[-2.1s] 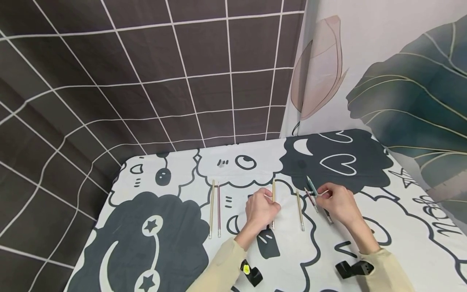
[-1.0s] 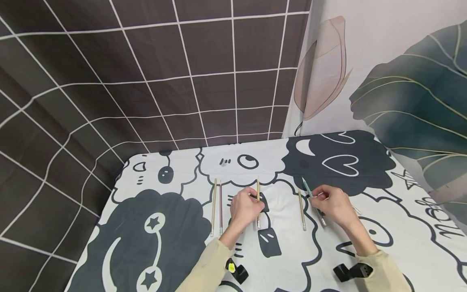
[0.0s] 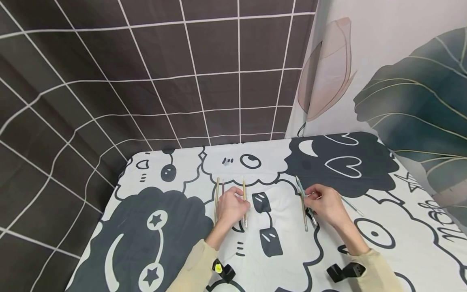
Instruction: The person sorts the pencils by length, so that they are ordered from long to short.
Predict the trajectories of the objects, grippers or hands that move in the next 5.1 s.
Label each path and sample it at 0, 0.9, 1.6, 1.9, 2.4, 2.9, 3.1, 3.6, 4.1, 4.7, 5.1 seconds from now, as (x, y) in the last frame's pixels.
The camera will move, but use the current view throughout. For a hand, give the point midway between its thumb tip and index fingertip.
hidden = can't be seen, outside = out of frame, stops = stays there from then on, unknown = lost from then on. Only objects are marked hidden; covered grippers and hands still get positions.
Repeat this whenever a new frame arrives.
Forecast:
yellow pencil: (245, 204) (237, 204) (231, 206) stops
teal pencil: (306, 200) (303, 200) (302, 202) (301, 202) (301, 202) (301, 201) (300, 202) (300, 202) (288, 206) (270, 205) (261, 206)
left hand: (248, 201) (238, 203) (234, 205) stops
right hand: (311, 198) (307, 198) (306, 199) (306, 198) (305, 198) (305, 199) (304, 199) (304, 199) (292, 201) (273, 203) (264, 204)

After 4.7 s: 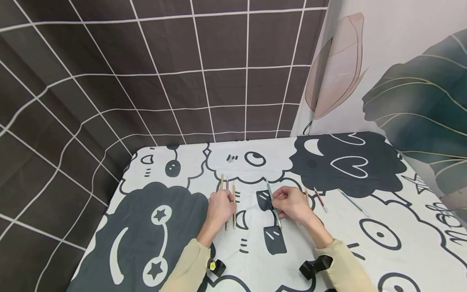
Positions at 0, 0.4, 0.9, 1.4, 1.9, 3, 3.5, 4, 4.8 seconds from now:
teal pencil: (274, 204) (265, 204) (258, 205) (253, 205) (246, 206) (240, 206) stops
right hand: (278, 201) (269, 202) (262, 203) (256, 202) (251, 203) (245, 205) stops

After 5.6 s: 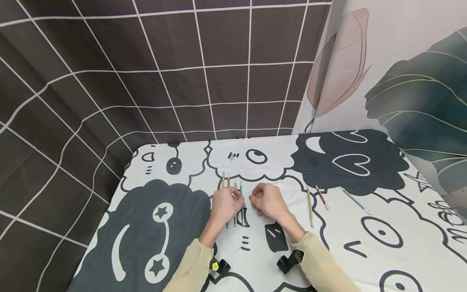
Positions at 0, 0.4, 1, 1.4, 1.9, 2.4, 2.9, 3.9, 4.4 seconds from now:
left hand: (244, 200) (249, 200) (263, 201) (277, 205) (287, 204) (297, 203) (306, 202) (314, 201) (316, 202)
right hand: (254, 198) (264, 197) (284, 198) (297, 199) (316, 201) (339, 200) (349, 200) (365, 197) (371, 196)

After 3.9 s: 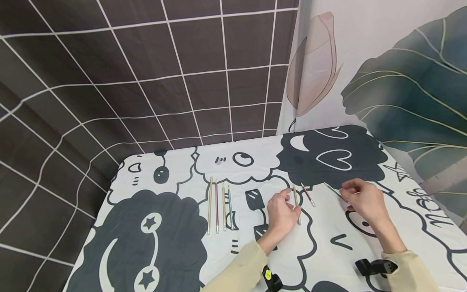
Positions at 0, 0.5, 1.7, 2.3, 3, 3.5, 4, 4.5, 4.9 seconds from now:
yellow pencil: (297, 204) (297, 204) (295, 203) (295, 203) (294, 202) (293, 201) (289, 200) (284, 201) (280, 200)
teal pencil: (339, 195) (339, 195) (339, 195) (339, 194) (341, 194) (340, 193) (333, 192) (323, 192) (315, 192)
left hand: (299, 199) (301, 199) (300, 206) (298, 202) (299, 204) (298, 201) (294, 200) (290, 201) (286, 200)
right hand: (347, 191) (353, 189) (345, 194) (345, 195) (347, 195) (345, 194) (338, 192) (329, 193) (321, 192)

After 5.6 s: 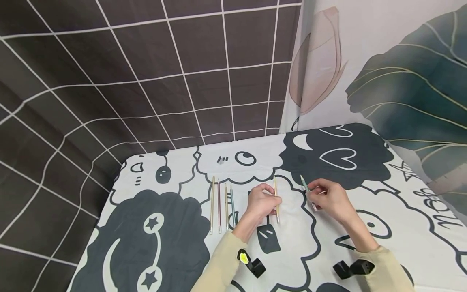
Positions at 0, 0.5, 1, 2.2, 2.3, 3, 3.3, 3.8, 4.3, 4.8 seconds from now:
yellow pencil: (277, 200) (270, 200) (261, 200) (248, 202) (247, 202) (242, 204) (241, 205) (240, 207) stops
teal pencil: (309, 194) (296, 197) (288, 198) (268, 199) (268, 200) (264, 203) (261, 203) (256, 205) (253, 207) (252, 207)
left hand: (280, 199) (273, 200) (264, 200) (250, 201) (250, 202) (244, 205) stops
right hand: (313, 193) (301, 195) (293, 196) (273, 198) (273, 198) (266, 201) (265, 202) (260, 205) (258, 207) (257, 208)

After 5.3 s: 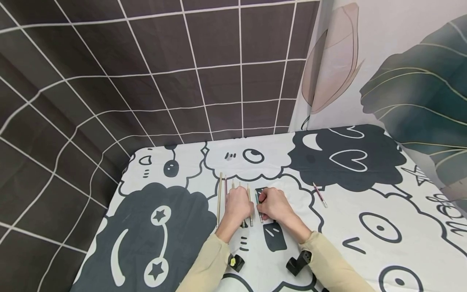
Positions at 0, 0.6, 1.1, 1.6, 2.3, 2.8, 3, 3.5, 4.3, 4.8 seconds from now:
left hand: (251, 204) (250, 204) (251, 203) (251, 201) (231, 200) (224, 200) (223, 200) stops
right hand: (263, 205) (263, 205) (263, 206) (270, 201) (316, 192) (330, 194) (329, 194) (326, 193) (324, 194) (315, 193)

